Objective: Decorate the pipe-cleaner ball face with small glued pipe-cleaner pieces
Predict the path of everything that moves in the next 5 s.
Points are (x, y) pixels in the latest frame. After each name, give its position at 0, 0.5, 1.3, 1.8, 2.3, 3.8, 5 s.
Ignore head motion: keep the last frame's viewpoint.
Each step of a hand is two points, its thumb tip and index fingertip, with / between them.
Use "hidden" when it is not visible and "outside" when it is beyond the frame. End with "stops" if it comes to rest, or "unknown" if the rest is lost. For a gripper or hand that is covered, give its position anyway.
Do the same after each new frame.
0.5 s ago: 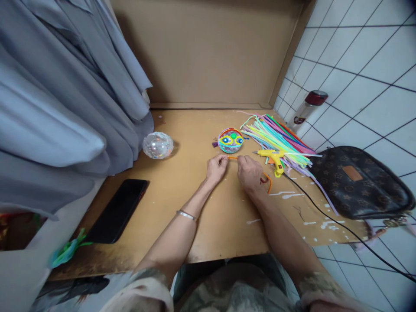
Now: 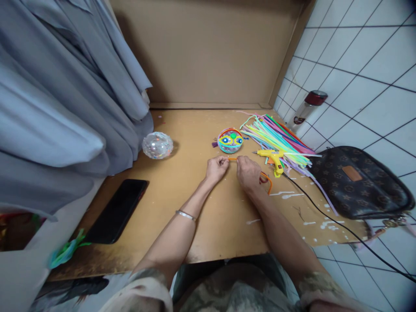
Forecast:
orange pipe cleaner: (235, 160) (260, 179) (265, 169) (264, 167) (264, 175) (261, 174) (270, 174)

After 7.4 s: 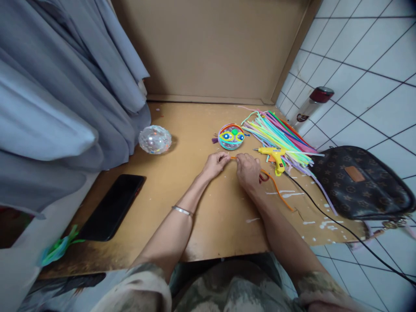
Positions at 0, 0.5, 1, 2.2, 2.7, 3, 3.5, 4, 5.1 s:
orange pipe cleaner: (267, 175) (270, 174) (262, 179) (256, 176) (269, 166) (269, 168) (259, 175) (264, 173) (257, 178)
left hand: (231, 158)/(229, 162) (228, 160)/(227, 162) (226, 152)/(224, 157) (224, 152)/(223, 159) (233, 153)/(226, 161) (236, 158)/(227, 164) (227, 153)/(223, 160) (228, 147)/(224, 157) (229, 153)/(226, 157)
right hand: (238, 159)/(235, 160) (237, 158)/(235, 161) (232, 161)/(229, 163) (227, 165)/(224, 167) (240, 160)/(235, 160) (241, 158)/(236, 158) (228, 166)/(225, 167) (236, 161)/(232, 162) (228, 164)/(227, 167)

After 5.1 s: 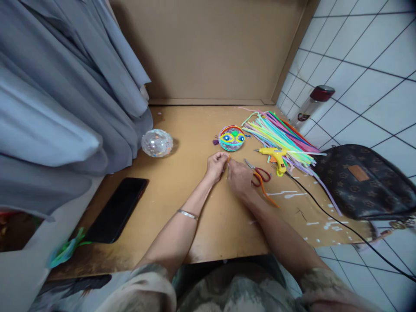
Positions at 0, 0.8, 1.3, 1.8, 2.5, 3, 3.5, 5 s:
orange pipe cleaner: (259, 178) (261, 171) (269, 162) (268, 163) (253, 180) (258, 174) (257, 180) (260, 177)
left hand: (229, 153)/(226, 158) (228, 145)/(227, 154) (227, 149)/(222, 157) (229, 157)/(223, 161) (224, 154)/(223, 157) (226, 154)/(225, 160) (224, 159)/(220, 163) (230, 161)/(225, 164)
right hand: (229, 164)/(228, 167) (240, 149)/(236, 149) (237, 158)/(232, 158) (237, 158)/(232, 159) (227, 163)/(225, 164) (235, 159)/(230, 159) (225, 164)/(226, 160) (231, 163)/(228, 160)

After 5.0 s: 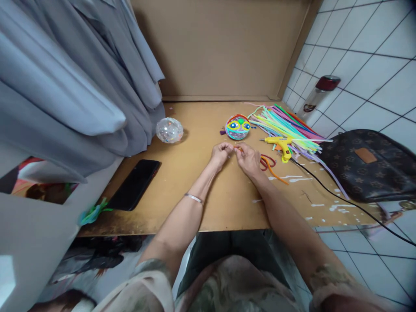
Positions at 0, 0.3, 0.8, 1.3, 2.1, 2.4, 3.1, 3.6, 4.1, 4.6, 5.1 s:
orange pipe cleaner: (265, 162) (262, 163) (262, 161) (265, 162) (260, 165) (262, 163) (265, 163) (242, 150) (261, 162) (261, 166) (264, 162)
right hand: (237, 150)/(234, 148) (232, 152)/(229, 154) (230, 150)/(231, 151) (234, 149)/(233, 147) (230, 153)/(227, 154) (230, 152)/(230, 151) (232, 149)/(233, 149) (231, 151)/(230, 150) (236, 149)/(232, 150) (232, 154)/(230, 154) (233, 152)/(232, 151)

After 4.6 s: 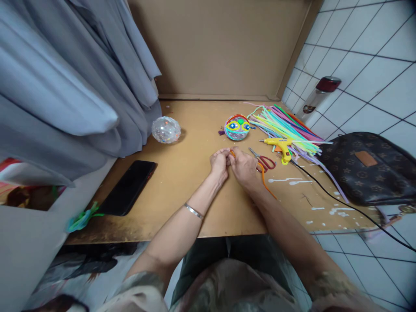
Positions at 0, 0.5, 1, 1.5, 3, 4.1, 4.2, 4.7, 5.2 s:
orange pipe cleaner: (261, 168) (264, 164) (243, 152) (265, 164) (265, 165) (258, 169) (258, 169) (262, 166) (240, 151)
left hand: (232, 149)/(226, 153) (233, 151)/(229, 152) (239, 154)/(232, 155) (232, 150)/(229, 152) stops

